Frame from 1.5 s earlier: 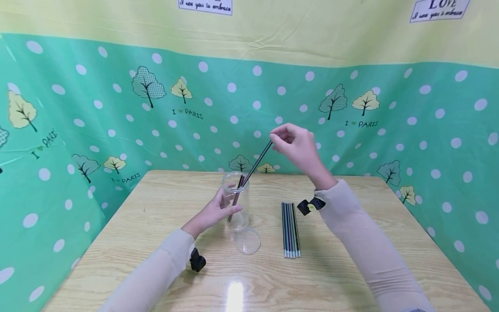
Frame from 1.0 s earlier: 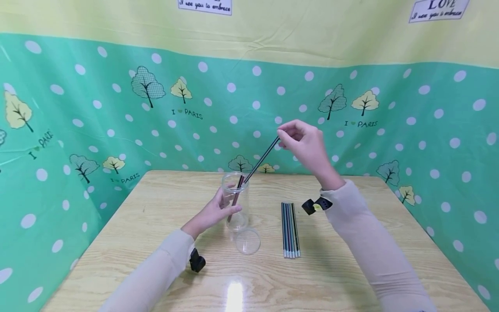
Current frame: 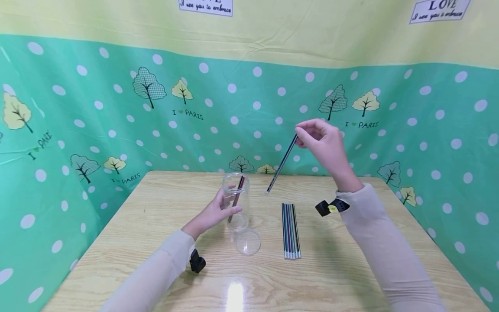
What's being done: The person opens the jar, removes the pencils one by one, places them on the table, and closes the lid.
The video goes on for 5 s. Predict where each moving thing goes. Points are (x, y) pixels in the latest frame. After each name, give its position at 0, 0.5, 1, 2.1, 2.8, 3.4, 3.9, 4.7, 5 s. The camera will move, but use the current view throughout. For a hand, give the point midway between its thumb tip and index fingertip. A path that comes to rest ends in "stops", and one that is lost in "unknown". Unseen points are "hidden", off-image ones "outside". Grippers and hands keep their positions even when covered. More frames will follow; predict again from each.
blue and black striped pencil: (283, 163) (291, 168) (298, 180) (299, 211) (303, 228) (299, 232) (298, 232) (298, 237) (298, 237)
right hand: (295, 129) (298, 131) (297, 141) (295, 179) (295, 199) (293, 205) (293, 205) (290, 195) (283, 189)

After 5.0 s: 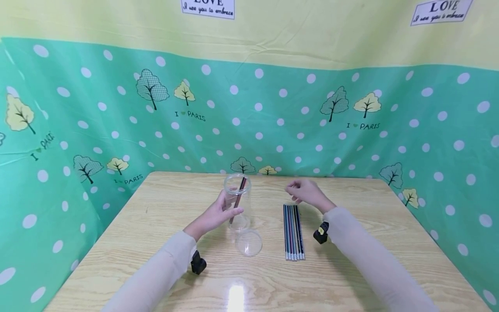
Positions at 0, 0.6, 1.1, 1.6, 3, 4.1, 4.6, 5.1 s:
red and black striped pencil: (238, 200) (238, 200) (238, 200) (237, 200) (238, 199) (240, 190) (245, 183) (253, 174)
right hand: (284, 190) (263, 179) (243, 178) (240, 178) (241, 179) (246, 167) (255, 158) (266, 149)

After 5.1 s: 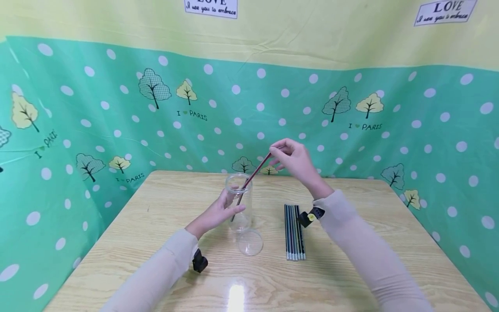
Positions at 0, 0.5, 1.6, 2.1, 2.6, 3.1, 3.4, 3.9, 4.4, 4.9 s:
red and black striped pencil: (254, 173) (264, 164) (286, 164) (297, 171) (304, 179) (304, 193) (304, 203) (308, 219) (309, 228) (307, 232)
right hand: (268, 148) (281, 138) (303, 133) (307, 135) (312, 140) (309, 158) (306, 169) (306, 186) (307, 196) (303, 203)

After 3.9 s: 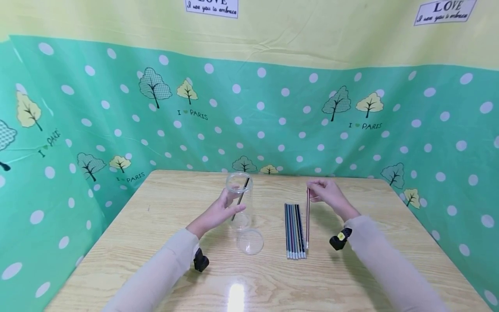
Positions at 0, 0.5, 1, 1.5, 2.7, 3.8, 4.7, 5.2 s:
red and black striped pencil: (308, 218) (310, 226) (307, 231) (305, 231) (304, 231) (308, 240) stops
right hand: (306, 185) (307, 195) (304, 202) (301, 207) (299, 206) (283, 190) (257, 178) (245, 176)

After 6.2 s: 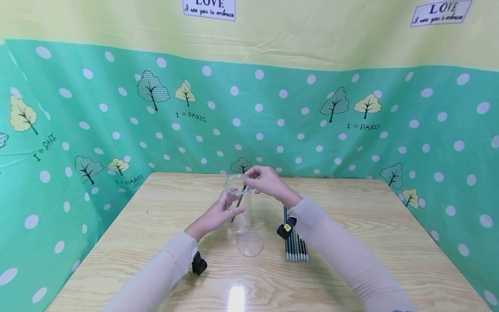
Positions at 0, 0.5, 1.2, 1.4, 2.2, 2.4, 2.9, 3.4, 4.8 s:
yellow and black striped pencil: (239, 201) (240, 200) (241, 198) (241, 197) (241, 191) (242, 189) (247, 184) (254, 175) (274, 159)
right hand: (240, 180) (241, 180) (241, 178) (240, 178) (244, 171) (246, 169) (254, 160) (265, 150) (291, 132)

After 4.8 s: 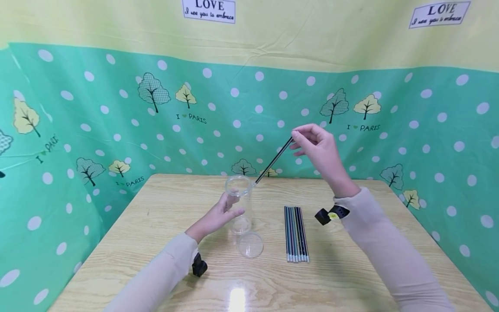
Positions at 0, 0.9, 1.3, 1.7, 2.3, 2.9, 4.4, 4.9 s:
yellow and black striped pencil: (274, 160) (294, 176) (300, 185) (307, 195) (315, 207) (310, 223) (307, 233) (307, 233)
right hand: (290, 133) (303, 142) (306, 151) (310, 159) (313, 173) (306, 191) (299, 208) (300, 208)

